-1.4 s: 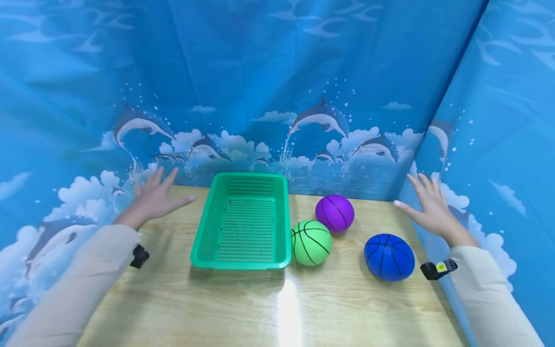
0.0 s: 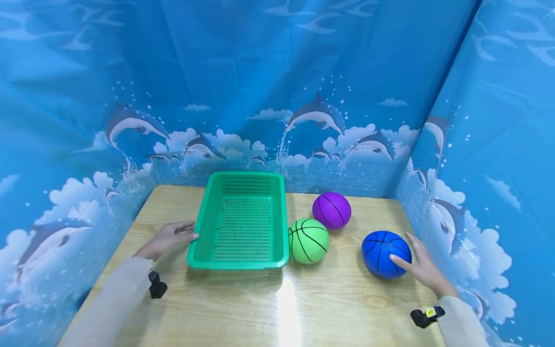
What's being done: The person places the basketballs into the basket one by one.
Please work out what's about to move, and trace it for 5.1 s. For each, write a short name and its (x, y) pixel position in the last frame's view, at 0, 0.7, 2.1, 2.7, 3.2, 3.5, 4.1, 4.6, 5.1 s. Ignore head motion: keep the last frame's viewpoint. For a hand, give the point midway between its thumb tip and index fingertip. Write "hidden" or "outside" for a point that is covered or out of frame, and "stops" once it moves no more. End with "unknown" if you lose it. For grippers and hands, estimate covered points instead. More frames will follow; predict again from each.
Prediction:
blue basketball: (386, 254) (385, 254) (389, 254) (376, 227) (337, 214) (309, 214) (267, 219) (250, 223) (242, 231)
right hand: (400, 244) (395, 249) (399, 249) (392, 224) (350, 212) (320, 209) (277, 212) (257, 216) (248, 223)

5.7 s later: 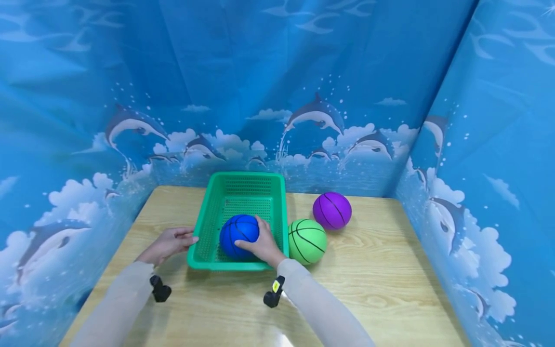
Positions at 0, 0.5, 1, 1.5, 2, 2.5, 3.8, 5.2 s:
green basketball: (305, 242) (305, 242) (305, 242) (305, 242) (305, 242) (306, 241) (306, 242) (311, 217)
right hand: (246, 227) (253, 214) (279, 208) (306, 210) (314, 223) (312, 234) (314, 238) (323, 215)

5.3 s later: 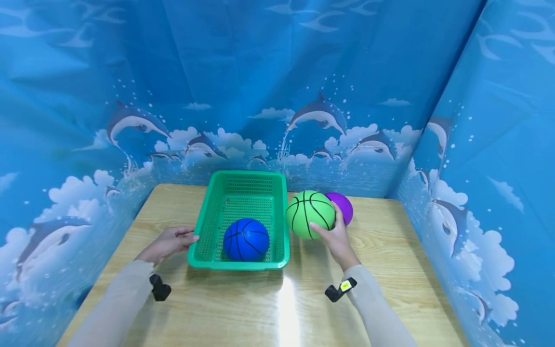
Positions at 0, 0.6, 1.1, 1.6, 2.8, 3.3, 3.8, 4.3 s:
green basketball: (310, 215) (284, 197) (268, 193) (262, 196) (260, 197) (252, 197) (235, 197) (235, 197)
right hand: (322, 212) (294, 193) (276, 188) (269, 190) (264, 194) (263, 200) (265, 197) (270, 195)

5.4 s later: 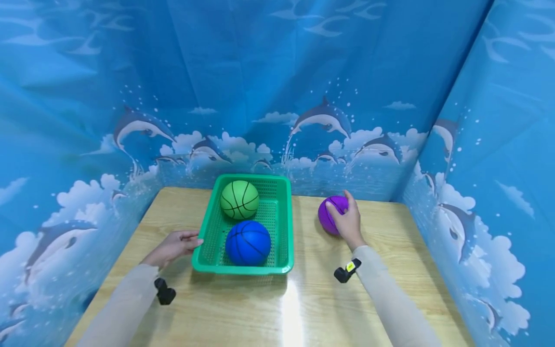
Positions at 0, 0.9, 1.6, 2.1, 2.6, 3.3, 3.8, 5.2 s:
purple basketball: (336, 216) (338, 216) (336, 216) (336, 216) (339, 217) (330, 202) (299, 197) (266, 205)
right hand: (337, 196) (349, 208) (341, 210) (341, 212) (343, 212) (337, 199) (308, 192) (270, 198)

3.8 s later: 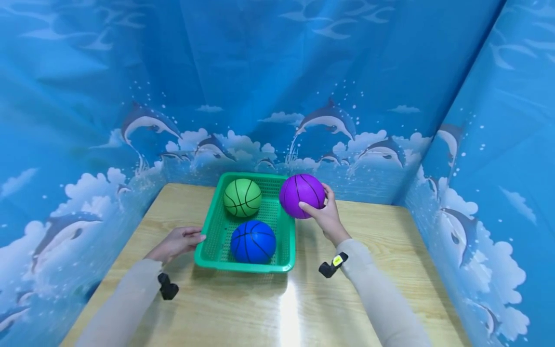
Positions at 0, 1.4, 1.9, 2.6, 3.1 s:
purple basketball: (303, 197) (270, 203) stops
right hand: (311, 192) (273, 197) stops

